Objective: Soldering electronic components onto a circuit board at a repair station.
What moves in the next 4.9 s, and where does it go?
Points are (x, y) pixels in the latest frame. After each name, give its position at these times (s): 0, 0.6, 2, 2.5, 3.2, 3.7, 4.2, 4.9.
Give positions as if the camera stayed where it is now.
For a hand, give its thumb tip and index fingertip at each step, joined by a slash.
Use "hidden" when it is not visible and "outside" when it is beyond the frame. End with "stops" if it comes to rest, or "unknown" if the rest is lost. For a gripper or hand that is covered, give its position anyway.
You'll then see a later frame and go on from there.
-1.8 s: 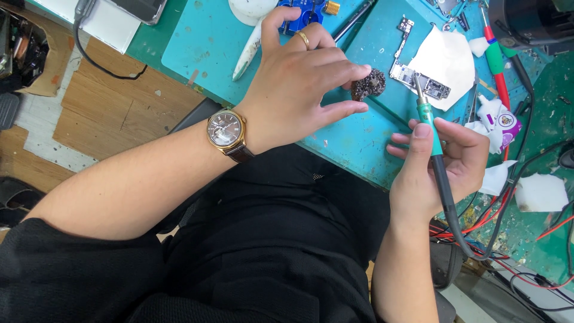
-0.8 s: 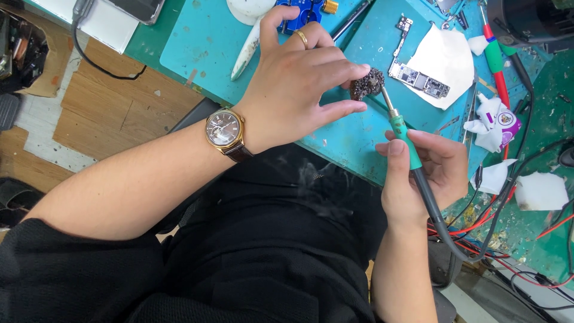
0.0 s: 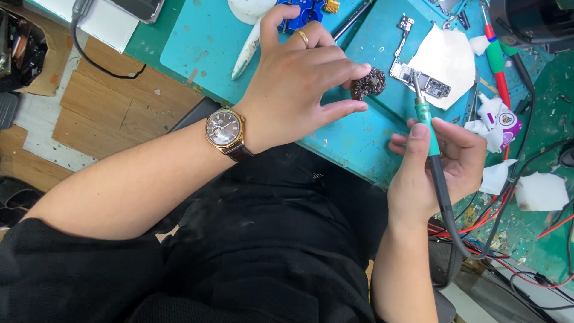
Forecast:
soldering iron with green grip: (430, 138) (431, 139) (412, 155) (431, 138) (431, 138) (431, 139) (428, 157) (430, 154)
right hand: (426, 124)/(437, 125) (426, 124)/(438, 127) (402, 140)/(415, 138) (427, 126)/(437, 128) (426, 125)/(436, 127) (427, 124)/(437, 127) (424, 145)/(435, 142) (427, 139)/(436, 139)

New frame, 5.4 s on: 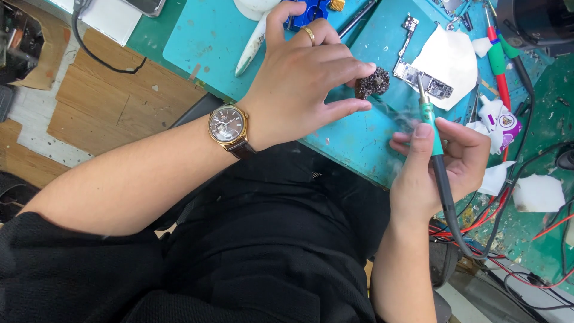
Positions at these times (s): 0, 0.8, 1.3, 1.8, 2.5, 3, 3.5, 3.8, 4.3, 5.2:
soldering iron with green grip: (434, 138) (434, 138) (434, 139) (434, 139) (420, 159) (430, 157) (434, 139) (434, 139) (433, 138) (546, 161)
right hand: (429, 123)/(440, 126) (430, 125)/(440, 128) (430, 125)/(439, 129) (430, 125)/(440, 128) (416, 149)/(428, 142) (426, 143)/(435, 141) (430, 124)/(440, 127) (430, 125)/(440, 128) (430, 124)/(439, 128) (562, 154)/(553, 162)

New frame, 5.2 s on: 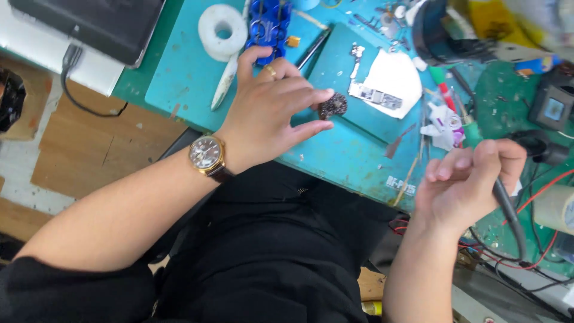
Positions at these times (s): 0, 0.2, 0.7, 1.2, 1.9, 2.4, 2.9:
soldering iron with green grip: (481, 151) outside outside outside stops
dark metal wool tip cleaner: (332, 106) (332, 106) (332, 106) (347, 109) (507, 115) (497, 85) (497, 85)
left hand: (332, 127)/(328, 98) (334, 132)/(336, 100) (333, 137)/(341, 109) (346, 131)/(363, 102) (505, 132)/(515, 109) (505, 166)/(496, 152) (366, 160)/(346, 166)
right hand: (492, 144)/(487, 151) outside outside outside (447, 246)/(463, 226) (422, 271)/(416, 258) (387, 248)/(381, 242)

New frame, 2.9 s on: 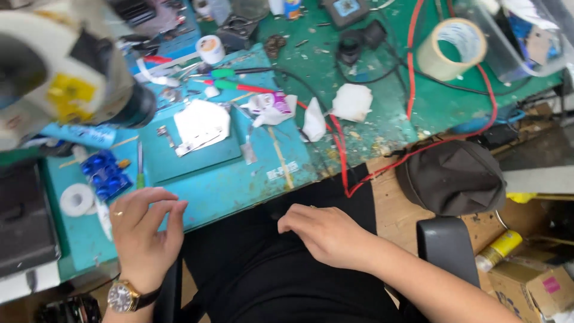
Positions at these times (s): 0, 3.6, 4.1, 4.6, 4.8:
red test lead with needle probe: (336, 124) (336, 124) (336, 124) (336, 124) (324, 118)
left hand: (185, 197)/(181, 211) (170, 191)/(163, 187) (118, 311)/(179, 309) (163, 292)/(208, 293) (218, 260)/(233, 259)

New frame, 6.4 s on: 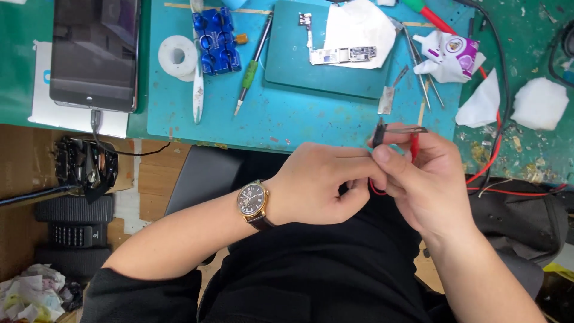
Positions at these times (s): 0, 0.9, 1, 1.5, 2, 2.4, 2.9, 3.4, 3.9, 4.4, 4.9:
phone circuit board: (343, 56) (340, 73) (340, 75) (337, 76) (336, 76) (341, 62) (338, 66) stops
black alligator clip lead: (379, 134) (400, 80) (402, 81) (384, 83) (378, 78) (380, 75) (372, 83) hidden hidden hidden (369, 89)
red test lead with needle probe: (414, 145) (429, 96) (432, 97) (393, 103) (385, 99) (431, 66) (380, 83) (365, 91) (364, 91) (359, 92) (353, 107)
left hand: (361, 179)/(378, 190) (328, 99)/(319, 70) (322, 106)/(319, 75) (321, 89)/(315, 74) (320, 87)/(315, 72) (330, 57)/(325, 44) (330, 41)/(325, 46) (329, 43)/(325, 46) (329, 43)/(324, 47) (328, 44)/(323, 46) (328, 48)/(324, 47)
right hand: (381, 150)/(384, 147) (403, 84)/(407, 81) (405, 84)/(409, 82) (390, 85)/(391, 82) (379, 82)/(383, 77) (427, 76)/(449, 33) (380, 84)/(384, 82) (370, 89)/(368, 88) (369, 88)/(366, 87) (366, 89)/(361, 90) (358, 106)/(355, 108)

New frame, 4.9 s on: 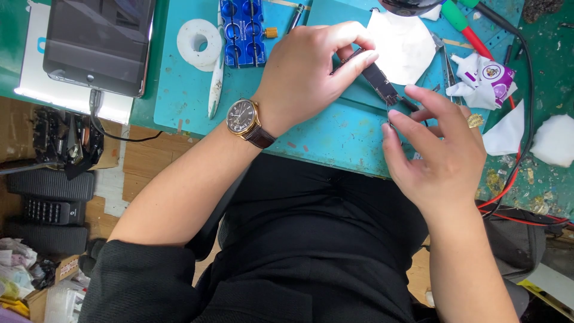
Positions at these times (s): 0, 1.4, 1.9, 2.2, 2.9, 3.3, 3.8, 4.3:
phone circuit board: (375, 78) (369, 102) (363, 103) (364, 104) (391, 92) (458, 159) (512, 221) (522, 239)
black alligator clip lead: (408, 104) hidden hidden hidden (424, 118) (543, 186) (520, 225) (529, 242)
red test lead with needle probe: (390, 121) (390, 133) (389, 132) (390, 129) (428, 143) (543, 218) (547, 292) (518, 294)
left hand: (375, 56)/(368, 53) (359, 109)/(365, 77) (369, 130)/(374, 67) (362, 132)/(371, 71) (384, 80)/(395, 67) (425, 140)/(436, 133) (468, 213)/(474, 193) (473, 232)/(475, 211)
right hand: (391, 119)/(389, 121) (375, 127)/(387, 104) (373, 130)/(385, 109) (378, 127)/(388, 111) (417, 136)/(421, 136) (555, 223)/(541, 197) (560, 291)/(552, 259) (515, 311)/(547, 303)

